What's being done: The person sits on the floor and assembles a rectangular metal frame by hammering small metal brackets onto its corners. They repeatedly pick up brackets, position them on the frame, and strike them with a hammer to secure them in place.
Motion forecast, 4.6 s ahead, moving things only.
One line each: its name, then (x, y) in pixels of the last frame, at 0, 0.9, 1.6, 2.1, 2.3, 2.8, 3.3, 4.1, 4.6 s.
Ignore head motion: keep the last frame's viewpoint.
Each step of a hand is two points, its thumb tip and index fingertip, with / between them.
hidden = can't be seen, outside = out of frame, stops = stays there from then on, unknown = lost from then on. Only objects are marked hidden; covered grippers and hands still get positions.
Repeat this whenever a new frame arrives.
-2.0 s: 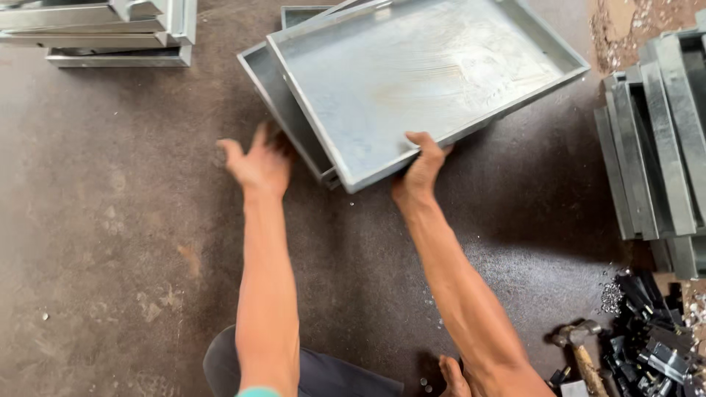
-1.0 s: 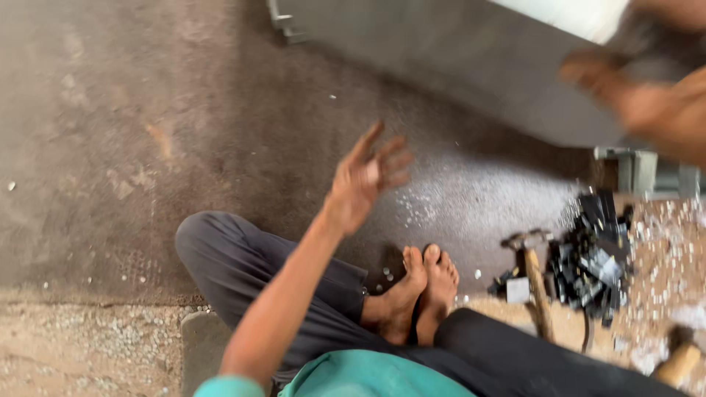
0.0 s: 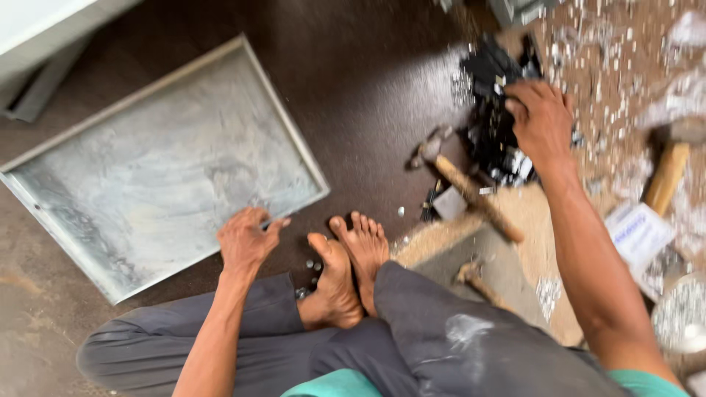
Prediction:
black latch bracket: hidden (232, 186) (251, 115) (251, 97) (249, 96) (273, 93) (262, 95) hidden hidden
wooden-handled ball-peen hammer: (466, 185) (466, 185) (466, 185) (466, 185) (466, 185) (459, 178) (452, 170) (339, 109) (434, 95)
left hand: (286, 221)/(266, 224) (240, 191)/(229, 175) (249, 128)/(249, 117) (258, 111)/(248, 102) (259, 111)/(248, 102) (271, 107)/(263, 98) (272, 97)/(262, 97) (271, 100)/(271, 105) unknown
right hand: (514, 103)/(515, 90) (450, 122)/(450, 109) (421, 94)/(416, 92) (282, 90)/(286, 90) (275, 110)/(282, 104) (358, 123)/(359, 113) (462, 190)/(475, 179) (344, 142)/(361, 156) (420, 126)/(428, 148)

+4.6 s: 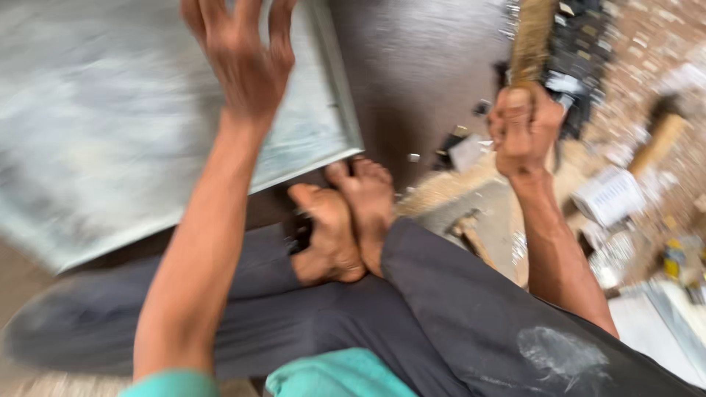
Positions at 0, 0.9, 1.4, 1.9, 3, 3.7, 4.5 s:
wooden-handled ball-peen hammer: (532, 44) (616, 58) (444, 83) (375, 7) (490, 68) (499, 18) (428, 49)
right hand: (512, 96)/(496, 119) (587, 123)/(561, 138) (453, 139)/(447, 164) (410, 80)/(419, 106) (513, 114)/(530, 126) (518, 79)/(523, 105) (441, 123)/(436, 125)

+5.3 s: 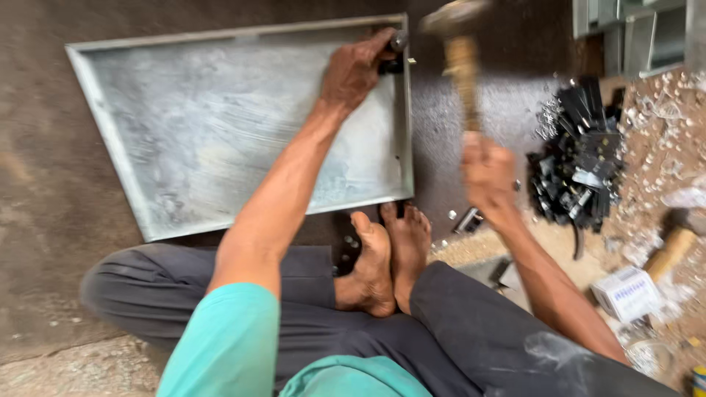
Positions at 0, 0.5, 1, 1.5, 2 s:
rectangular metal tray frame: (248, 127) (248, 127) (248, 127) (248, 127) (286, 171)
wooden-handled ball-peen hammer: (464, 79) (487, 139) (521, 184) stops
thick dark steel punch: (396, 43) (379, 48) (459, 135) (528, 211) hidden
left hand: (382, 51)/(398, 30) (384, 75)/(393, 54) (392, 91)/(384, 74) (368, 122)/(365, 111) (363, 222)/(351, 221)
right hand: (478, 143)/(473, 165) (492, 183)/(502, 204) (563, 125)/(570, 114) (574, 122)/(573, 121) (430, 161)/(432, 148)

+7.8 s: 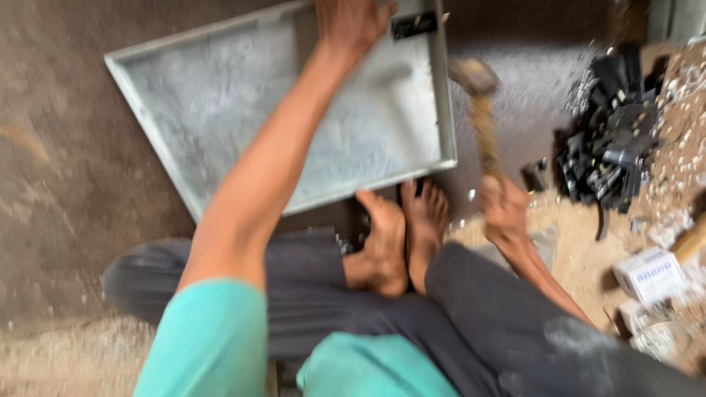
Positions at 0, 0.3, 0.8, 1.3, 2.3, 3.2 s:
rectangular metal tray frame: (292, 105) (292, 105) (292, 105) (292, 105) (528, 91) (228, 104)
wooden-handled ball-peen hammer: (484, 130) (529, 127) (532, 147) stops
right hand: (493, 180)/(490, 197) (535, 173)/(551, 174) (435, 191)/(434, 165) (428, 172)/(430, 164) (554, 196)/(593, 166) (633, 178)/(633, 165)

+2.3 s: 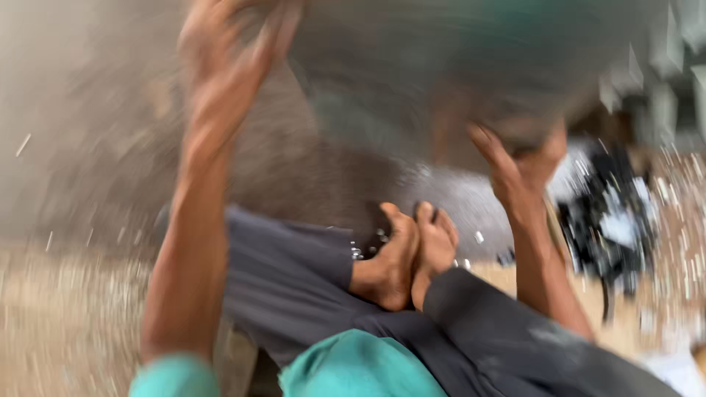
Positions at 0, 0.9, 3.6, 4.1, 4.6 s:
rectangular metal tray frame: (452, 61) (243, 95) (233, 94) stops
black latch bracket: hidden (587, 151) hidden hidden (366, 108)
wooden-handled ball-peen hammer: (494, 157) (494, 157) (490, 150) (415, 141) (427, 134)
left hand: (314, 75)/outside (337, 156)/(319, 147) (357, 105)/(351, 106) unknown
right hand: (474, 132)/(502, 111) (578, 179)/(577, 167) (494, 179)/(510, 179) (415, 166)/(418, 185) (432, 158)/(430, 178)

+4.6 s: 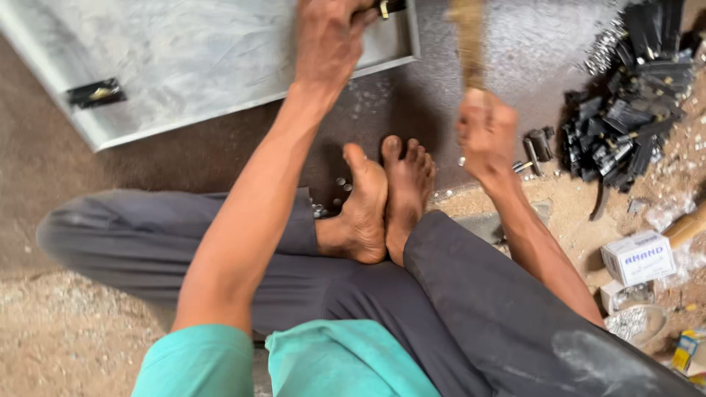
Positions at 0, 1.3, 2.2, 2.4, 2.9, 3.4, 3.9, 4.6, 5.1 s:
rectangular metal tray frame: (204, 39) (204, 39) (204, 39) (204, 39) (204, 39) (204, 39) (204, 39) (204, 39) outside
black latch bracket: (386, 8) outside stops
wooden-handled ball-peen hammer: (470, 44) (486, 84) (450, 21) (574, 86) (634, 152) (466, 62) (416, 6) (482, 125) (499, 135)
thin shiny steel punch: (523, 167) hidden outside outside (484, 49) (533, 104) stops
thick dark steel punch: (539, 144) (539, 144) (539, 144) (517, 116) (447, 30) outside outside (454, 68) (454, 68)
right hand: (478, 94)/(467, 117) (488, 141)/(477, 161) (486, 98)/(483, 130) (552, 150)/(536, 171) (581, 202)/(559, 215) (474, 129)/(465, 149) (475, 82)/(464, 104) (494, 168)/(503, 174) (577, 18)/(576, 20)

